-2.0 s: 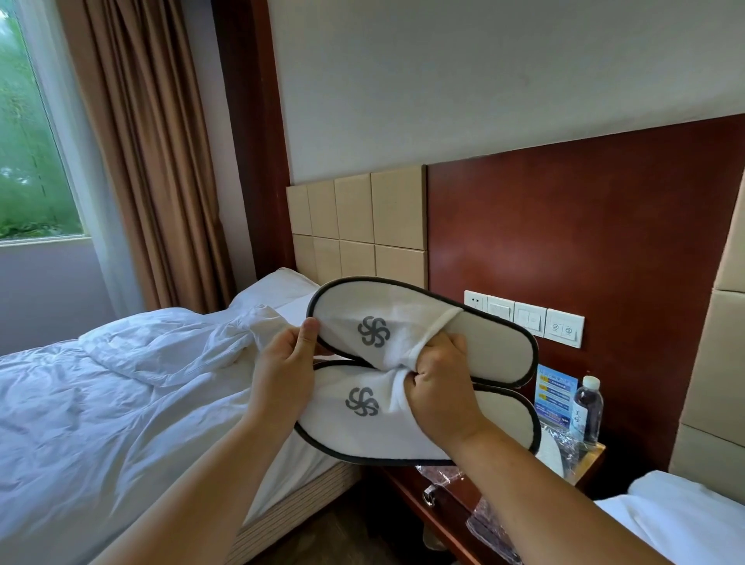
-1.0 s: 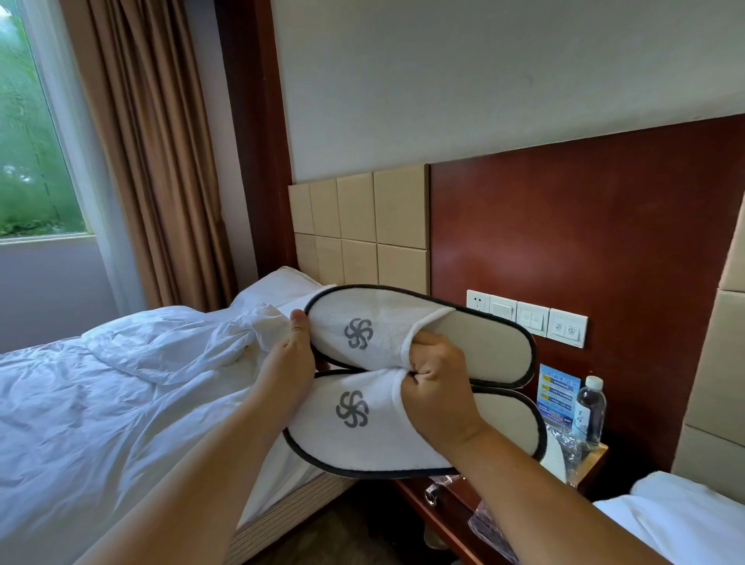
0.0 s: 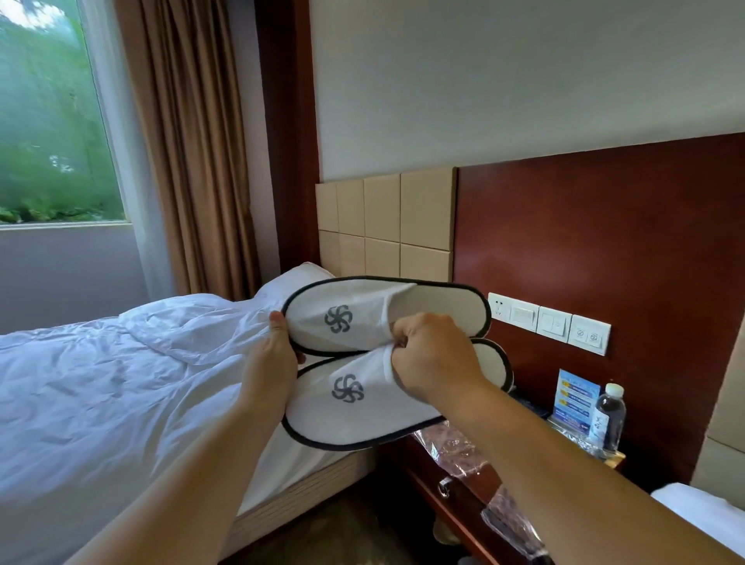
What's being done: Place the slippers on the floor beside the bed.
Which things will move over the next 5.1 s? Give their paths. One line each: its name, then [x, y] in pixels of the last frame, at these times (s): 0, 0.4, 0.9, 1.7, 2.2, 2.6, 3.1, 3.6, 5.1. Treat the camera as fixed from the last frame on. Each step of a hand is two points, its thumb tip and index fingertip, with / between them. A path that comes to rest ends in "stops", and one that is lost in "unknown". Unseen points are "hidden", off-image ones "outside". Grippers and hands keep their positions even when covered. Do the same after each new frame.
white slipper with black trim: [387, 313] [331, 336] [198, 408] [213, 550] outside outside outside outside outside
white slipper with black trim: [390, 395] [338, 414] [272, 449] [297, 522] outside outside outside outside outside
left hand: [265, 309]/[300, 360] [247, 380]/[255, 395] [92, 481]/[87, 377] outside/[225, 509] outside outside outside outside outside
right hand: [397, 349]/[393, 357] [345, 377]/[318, 372] [225, 401]/[234, 408] [289, 495]/[243, 477] [278, 560]/[237, 560] outside outside outside outside

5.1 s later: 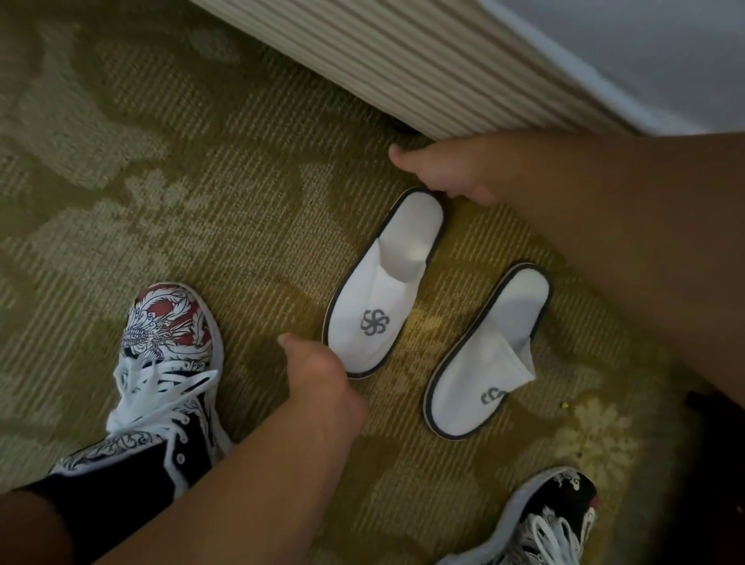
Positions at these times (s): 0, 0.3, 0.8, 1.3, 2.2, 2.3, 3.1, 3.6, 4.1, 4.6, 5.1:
white slipper with black trim: [489, 353] [489, 353] [489, 353] [489, 353] [489, 353] [489, 353] [473, 339] [447, 328] [442, 323] stops
left hand: [289, 332]/[332, 343] [284, 338]/[322, 355] [282, 335]/[317, 357] [284, 339]/[326, 361] [348, 361]/[382, 374] [381, 375]/[407, 393] unknown
right hand: [389, 146]/[408, 170] [382, 135]/[412, 157] [380, 117]/[409, 131] [386, 134]/[408, 162] [459, 166]/[476, 171] [494, 187]/[505, 190] [535, 207]/[530, 217] [484, 179]/[492, 198] [451, 178]/[470, 194] [443, 179]/[466, 190] [446, 179]/[460, 195]

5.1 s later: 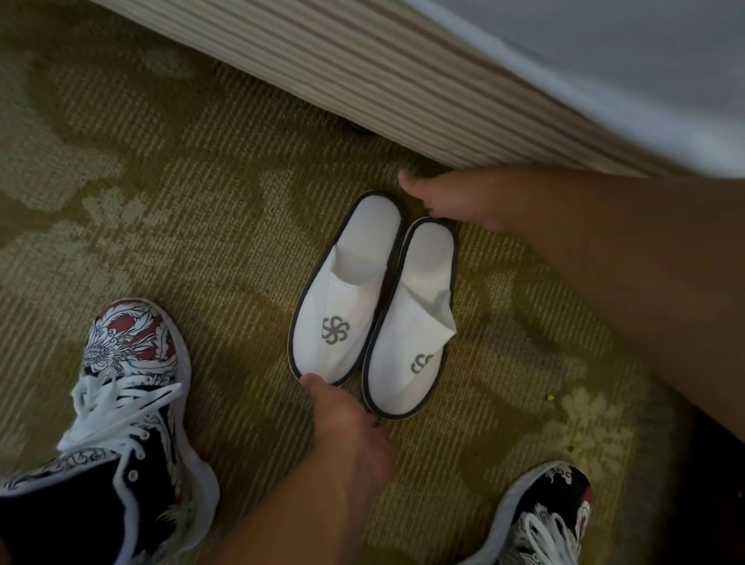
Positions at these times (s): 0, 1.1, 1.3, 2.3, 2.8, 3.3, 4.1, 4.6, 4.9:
left hand: [313, 362]/[360, 388] [283, 356]/[314, 375] [267, 344]/[295, 363] [264, 333]/[282, 350] [327, 355]/[375, 385] [316, 356]/[362, 383] [306, 355]/[350, 376] [306, 348]/[340, 368] [289, 352]/[327, 377]

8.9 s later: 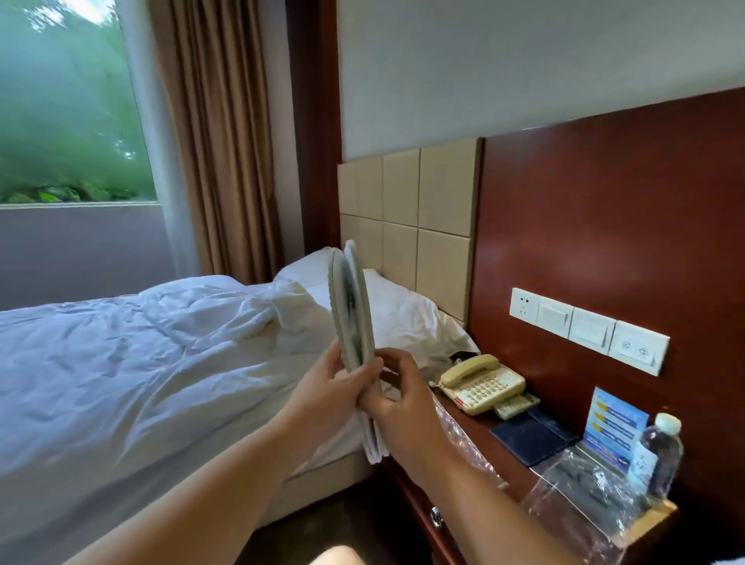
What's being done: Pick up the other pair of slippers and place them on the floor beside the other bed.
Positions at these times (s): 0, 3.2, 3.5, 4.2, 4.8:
all-white slipper with logo: [348, 350] [138, 358] [106, 354] [60, 387] [72, 423]
all-white slipper with logo: [364, 344] [186, 362] [223, 338] [230, 367] [206, 399]
left hand: [382, 362]/[376, 340] [139, 346]/[149, 335] [130, 352]/[134, 317] [174, 346]/[126, 331] [159, 350]/[123, 327]
right hand: [357, 387]/[364, 355] [97, 358]/[116, 359] [206, 312]/[200, 325] [260, 353]/[254, 351] [242, 358]/[255, 362]

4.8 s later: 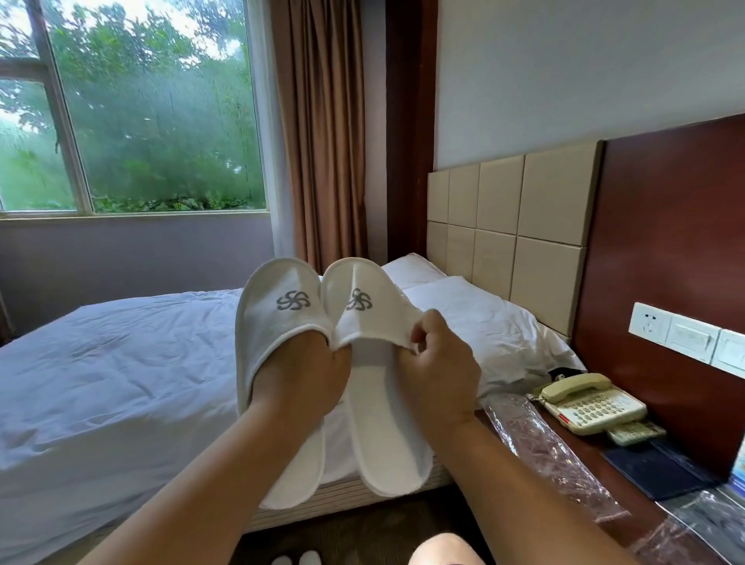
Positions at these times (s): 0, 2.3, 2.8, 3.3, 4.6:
all-white slipper with logo: [285, 375] [281, 334] [281, 318] [287, 329] [289, 414]
all-white slipper with logo: [375, 370] [387, 316] [387, 315] [372, 321] [319, 326]
left hand: [343, 326]/[311, 307] [284, 339]/[290, 311] [291, 329]/[297, 306] [291, 332]/[294, 314] [204, 315]/[226, 349]
right hand: [400, 341]/[417, 344] [371, 337]/[384, 310] [372, 332]/[378, 335] [351, 339]/[358, 334] [301, 362]/[287, 350]

